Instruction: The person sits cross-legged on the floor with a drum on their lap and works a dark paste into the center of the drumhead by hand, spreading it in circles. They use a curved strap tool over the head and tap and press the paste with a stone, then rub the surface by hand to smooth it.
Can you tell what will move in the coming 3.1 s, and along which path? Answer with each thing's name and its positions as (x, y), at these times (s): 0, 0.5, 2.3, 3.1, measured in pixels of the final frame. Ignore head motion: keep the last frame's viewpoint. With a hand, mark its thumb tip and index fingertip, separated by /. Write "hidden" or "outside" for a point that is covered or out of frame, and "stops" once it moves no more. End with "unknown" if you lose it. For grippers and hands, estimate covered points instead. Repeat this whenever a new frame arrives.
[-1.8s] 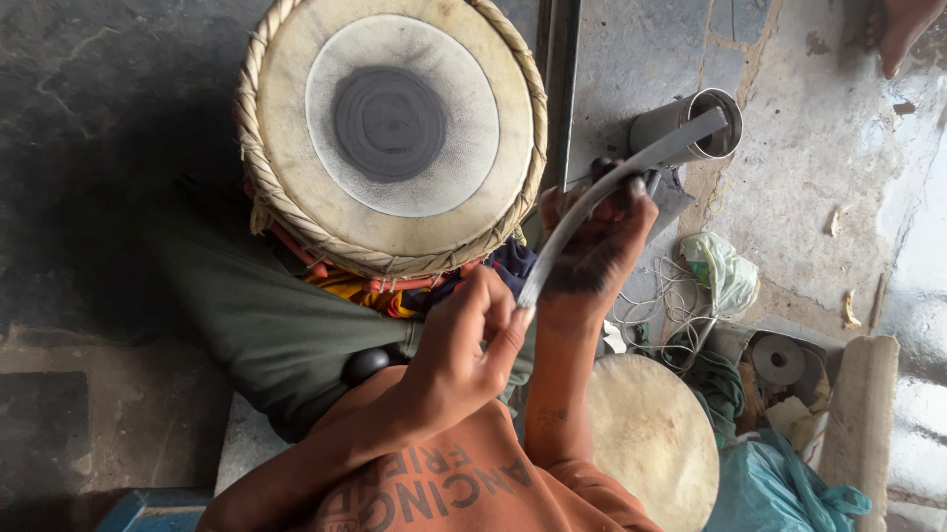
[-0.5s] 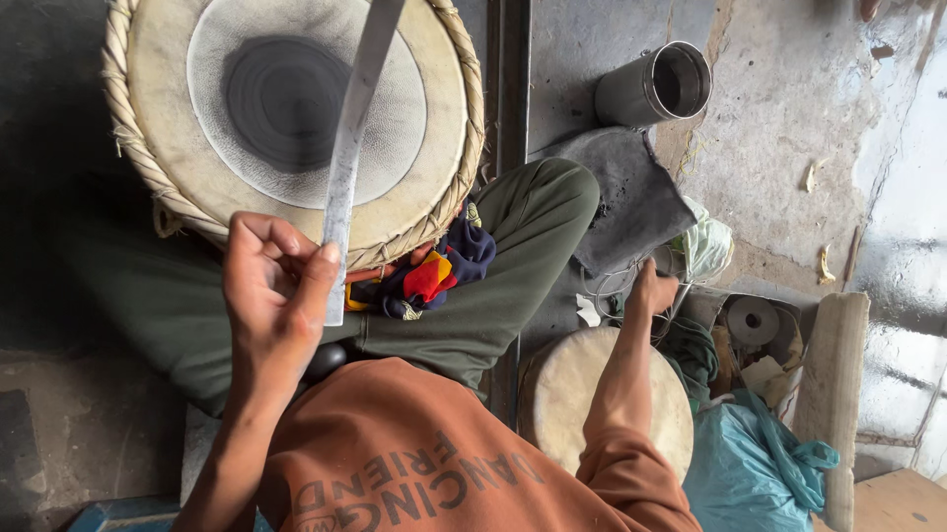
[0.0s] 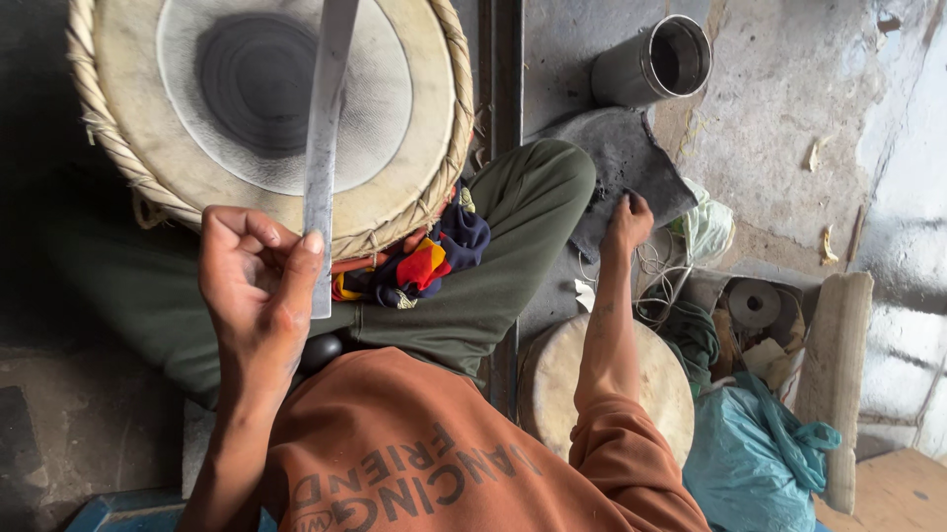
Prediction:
hand drum with braided rim and black center: (271, 86) (271, 86) hidden (329, 81)
flexible metal strip: (324, 133) (199, 111) hidden hidden
left hand: (316, 238)/(274, 235) (222, 219)/(177, 228) unknown
right hand: (632, 207)/(631, 199) (633, 225)/(656, 227) (305, 151)/(301, 75) (314, 161)/(287, 97)

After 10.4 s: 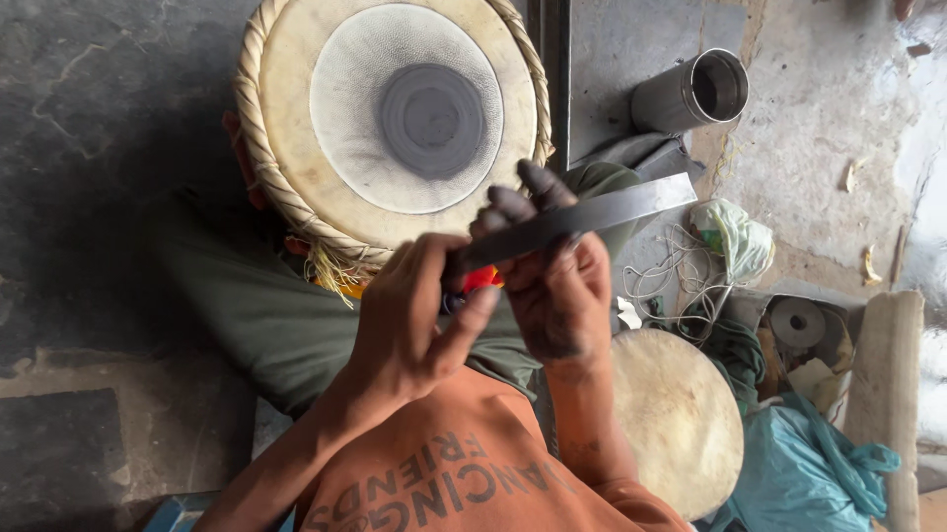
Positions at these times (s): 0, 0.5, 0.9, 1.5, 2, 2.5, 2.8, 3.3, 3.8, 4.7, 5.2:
flexible metal strip: (574, 220) (551, 246) (566, 248) (566, 246) (570, 254) (579, 256) (584, 254) (577, 246) (569, 309) (517, 246) (447, 104)
left hand: (477, 276)/(451, 261) (418, 262)/(419, 294) (422, 258)/(422, 286) (428, 257)/(434, 287) (433, 264)/(435, 281) (438, 267)/(441, 284) (442, 269)/(446, 288) (444, 268)/(445, 284) (501, 280)/(480, 282) (426, 229)/(424, 269) (377, 129)/(384, 110)
right hand: (564, 250)/(527, 173) (562, 267)/(525, 225) (547, 283)/(510, 230) (555, 277)/(508, 236) (559, 282)/(505, 237) (559, 290)/(509, 245) (552, 279)/(518, 247) (568, 271)/(524, 251) (568, 309)/(601, 285) (609, 254)/(624, 229) (523, 158)/(510, 121)

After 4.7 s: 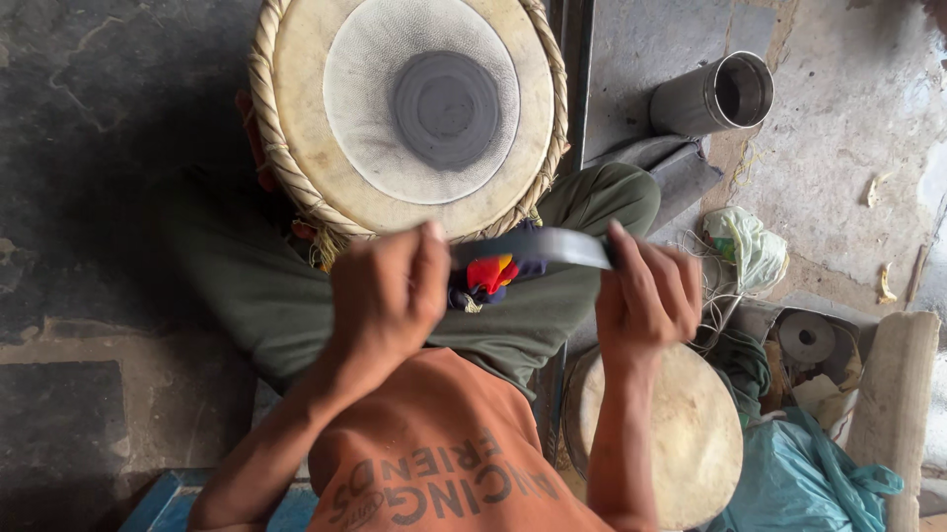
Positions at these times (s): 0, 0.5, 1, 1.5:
flexible metal strip: (525, 244) (463, 95) (449, 129) (457, 126)
left hand: (434, 222)/(430, 262) (391, 116)/(399, 98) (378, 146)/(389, 131) (381, 147)/(392, 132)
right hand: (619, 258)/(636, 233) (537, 154)/(527, 116) (527, 177)/(516, 145) (528, 175)/(522, 141)

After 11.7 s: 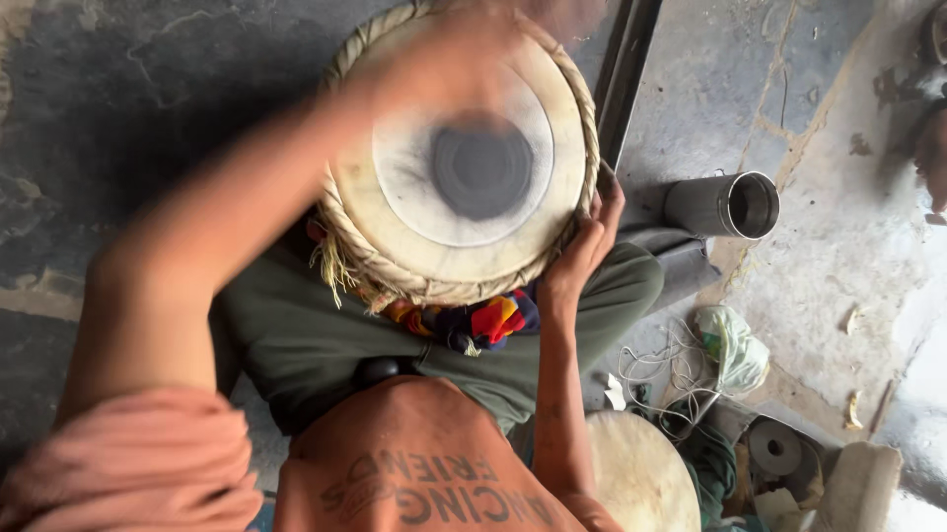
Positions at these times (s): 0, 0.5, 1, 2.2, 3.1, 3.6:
hand drum with braided rim and black center: (459, 151) (476, 170) (473, 160) (482, 160) (481, 168) (481, 168)
smooth black stone: (376, 371) (376, 371) (376, 371) (376, 371) (487, 349) (558, 335)
right hand: (593, 214)/(602, 165) (573, 275)/(599, 239) (570, 275)/(596, 237) (412, 381)/(391, 361) (408, 380)/(393, 368) (574, 345)/(549, 281)

